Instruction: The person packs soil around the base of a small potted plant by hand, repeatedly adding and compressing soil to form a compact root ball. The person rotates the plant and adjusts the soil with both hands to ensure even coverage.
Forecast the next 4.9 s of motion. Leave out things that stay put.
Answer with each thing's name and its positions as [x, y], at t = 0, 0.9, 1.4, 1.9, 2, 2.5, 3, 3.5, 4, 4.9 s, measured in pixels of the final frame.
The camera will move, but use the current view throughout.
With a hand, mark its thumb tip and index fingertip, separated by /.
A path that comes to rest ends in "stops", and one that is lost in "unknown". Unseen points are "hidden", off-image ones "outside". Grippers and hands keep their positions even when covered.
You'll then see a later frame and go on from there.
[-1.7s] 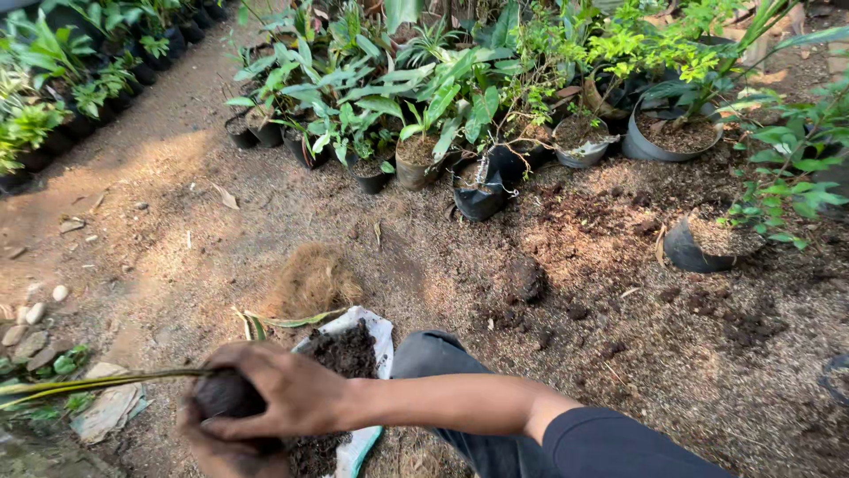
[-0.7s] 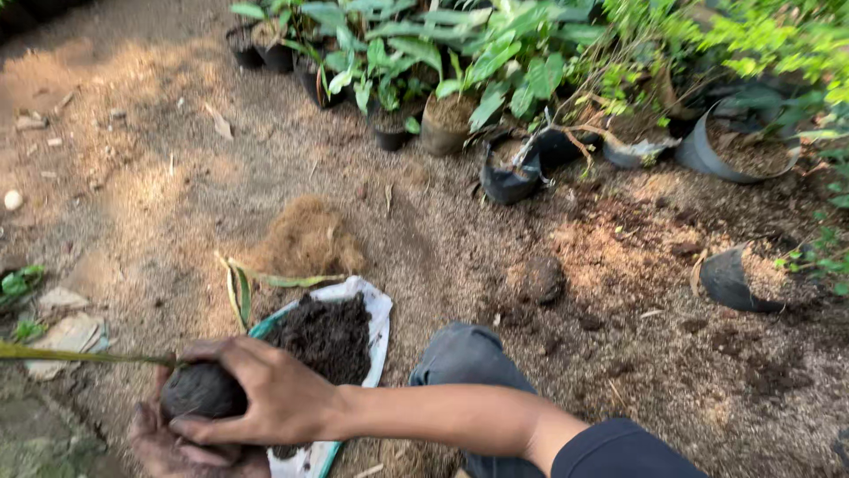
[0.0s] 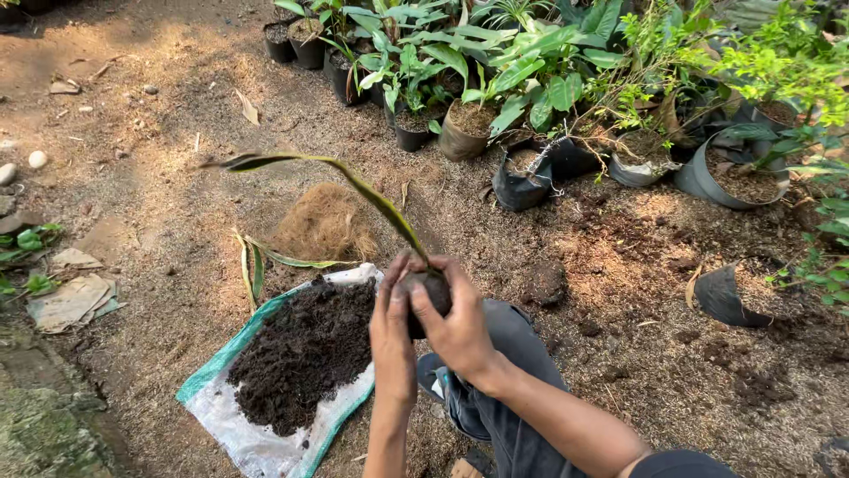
snake plant with soil root ball: [427, 288] [307, 362] [328, 388] [331, 387] [326, 395] [412, 367] [335, 411] [313, 414] [306, 382] [308, 421]
left hand: [396, 291]/[402, 258] [262, 366]/[261, 335] [310, 391]/[300, 359] [313, 383]/[296, 361] [301, 391]/[284, 368] [396, 354]/[377, 325] [314, 397]/[309, 351] [278, 420]/[257, 376] [300, 382]/[283, 362] [264, 416]/[251, 381]
right hand: [412, 286]/[418, 268] [309, 406]/[271, 346] [333, 430]/[293, 378] [331, 427]/[297, 372] [324, 439]/[291, 376] [401, 403]/[398, 335] [332, 459]/[320, 387] [307, 455]/[278, 393] [323, 384]/[307, 349] [322, 464]/[306, 410]

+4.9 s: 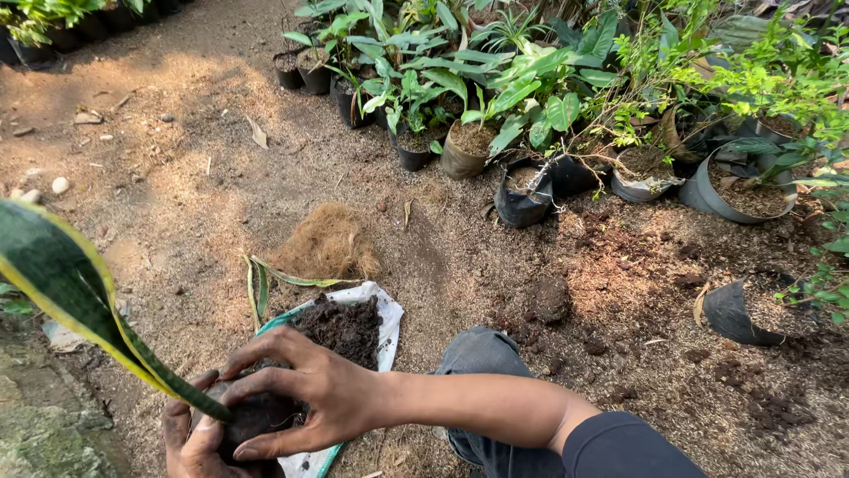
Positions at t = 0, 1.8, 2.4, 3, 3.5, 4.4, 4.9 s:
snake plant with soil root ball: [255, 418] [234, 415] [215, 419] [210, 403] [208, 404] [217, 387] [274, 350]
left hand: [214, 413]/[207, 379] [186, 413]/[192, 379] [166, 419]/[175, 378] [167, 406]/[176, 387] [161, 415]/[178, 393] [197, 388]/[155, 385] [309, 356]/[245, 326]

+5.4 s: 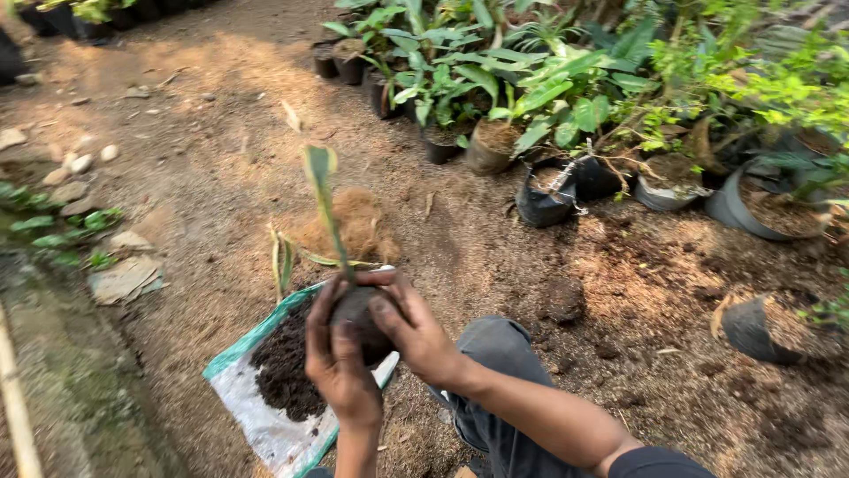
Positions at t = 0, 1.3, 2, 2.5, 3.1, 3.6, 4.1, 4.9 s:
snake plant with soil root ball: [361, 316] [301, 304] [294, 298] [278, 295] [284, 297] [281, 302] [291, 295] [300, 321]
left hand: [342, 326]/[333, 281] [274, 321]/[260, 272] [270, 302]/[256, 270] [238, 305]/[238, 267] [255, 302]/[226, 264] [227, 314]/[206, 269] [257, 301]/[245, 266] [271, 314]/[284, 296]
right hand: [376, 304]/[360, 283] [321, 274]/[294, 271] [312, 265]/[282, 271] [297, 261]/[268, 270] [301, 262]/[273, 271] [306, 264]/[281, 272] [313, 259]/[288, 264] [271, 346]/[258, 291]

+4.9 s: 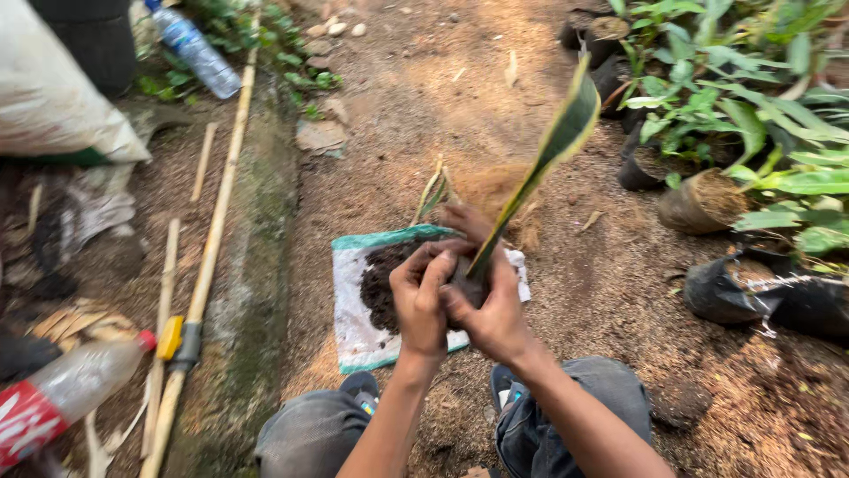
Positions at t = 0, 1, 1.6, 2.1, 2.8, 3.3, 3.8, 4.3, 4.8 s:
snake plant with soil root ball: [467, 279] [494, 270] [483, 276] [455, 285] [421, 198] [442, 210] [445, 270] [464, 285] [472, 295]
left hand: [442, 253]/[459, 244] [429, 245]/[457, 221] [437, 227]/[484, 217] [425, 249]/[444, 259] [394, 177]/[410, 176] [414, 181]/[432, 176] [421, 228]/[443, 240] [408, 261]/[429, 230] [447, 277]/[467, 246]
right hand: [441, 289]/[451, 229] [499, 245]/[493, 237] [458, 287]/[456, 247] [438, 275]/[443, 261] [427, 217]/[430, 160] [428, 199]/[425, 178] [447, 239]/[439, 238] [486, 262]/[458, 260] [468, 287]/[466, 257]

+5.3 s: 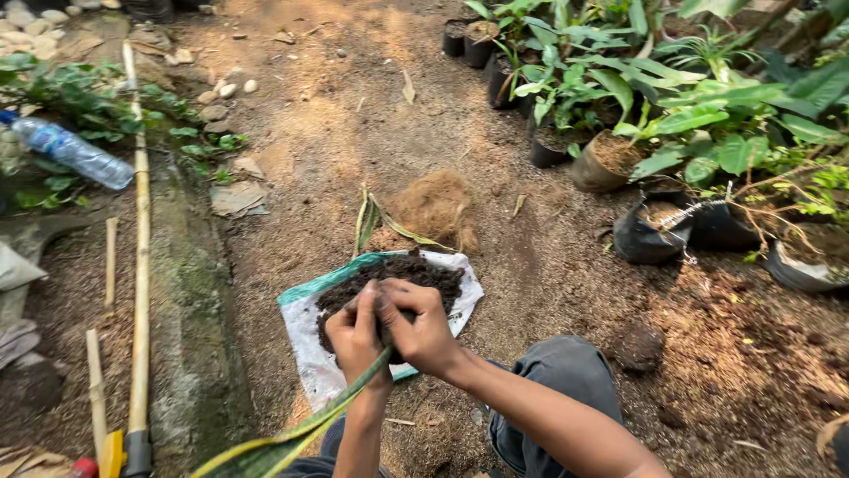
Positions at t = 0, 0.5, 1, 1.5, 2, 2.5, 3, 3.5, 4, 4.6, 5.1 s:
snake plant with soil root ball: [387, 327] [374, 298] [380, 294] [371, 290] [375, 293] [373, 289] [367, 298] [378, 297] [360, 280] [354, 288] [373, 280]
left hand: [360, 292]/[381, 296] [344, 284]/[351, 265] [361, 278]/[375, 266] [350, 275]/[344, 248] [353, 278]/[352, 251] [344, 283]/[328, 244] [348, 304]/[305, 265] [342, 299]/[320, 255] [353, 290]/[331, 253] [361, 296]/[322, 252] [354, 277]/[350, 241]
right hand: [377, 300]/[367, 302] [391, 267]/[367, 267] [378, 272]/[358, 266] [393, 251]/[361, 264] [385, 262]/[365, 262] [371, 300]/[359, 259] [372, 305]/[360, 269] [376, 297]/[370, 271] [382, 283]/[379, 258] [384, 292]/[374, 266] [375, 268]/[372, 235]

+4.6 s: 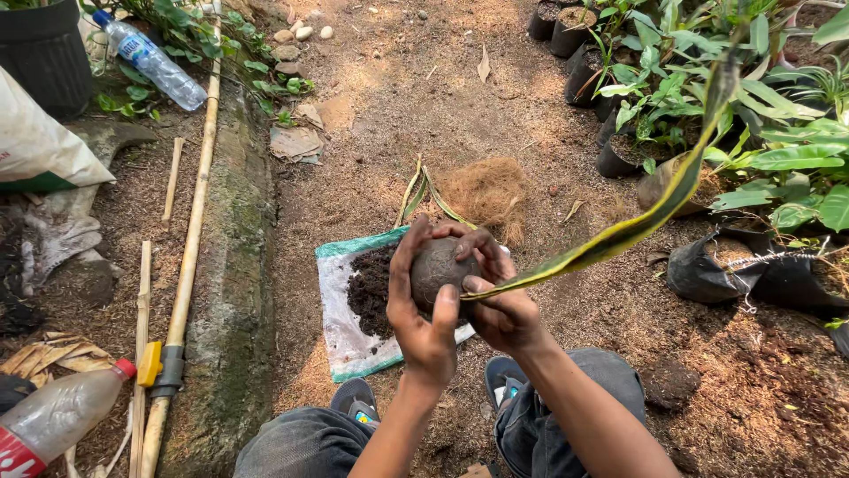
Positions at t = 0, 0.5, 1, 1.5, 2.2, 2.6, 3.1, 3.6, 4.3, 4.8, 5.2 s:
snake plant with soil root ball: [443, 274] [456, 267] [453, 259] [445, 263] [446, 275] [447, 275] [431, 265] [415, 273] [432, 279] [424, 270] [416, 271]
left hand: [451, 285]/[417, 228] [440, 261]/[435, 219] [422, 249]/[444, 223] [412, 248]/[439, 222] [413, 257]/[441, 231] [409, 257]/[433, 232] [378, 267]/[403, 229] [376, 257]/[399, 244] [391, 256]/[411, 246] [384, 257]/[406, 243] [372, 256]/[390, 240]
right hand: [475, 285]/[465, 255] [464, 257]/[462, 218] [466, 268]/[459, 225] [467, 260]/[450, 230] [469, 271]/[450, 237] [451, 299]/[448, 243] [459, 265]/[441, 234] [442, 293]/[436, 256] [498, 246]/[515, 223] [442, 307]/[441, 292] [468, 292]/[470, 289]

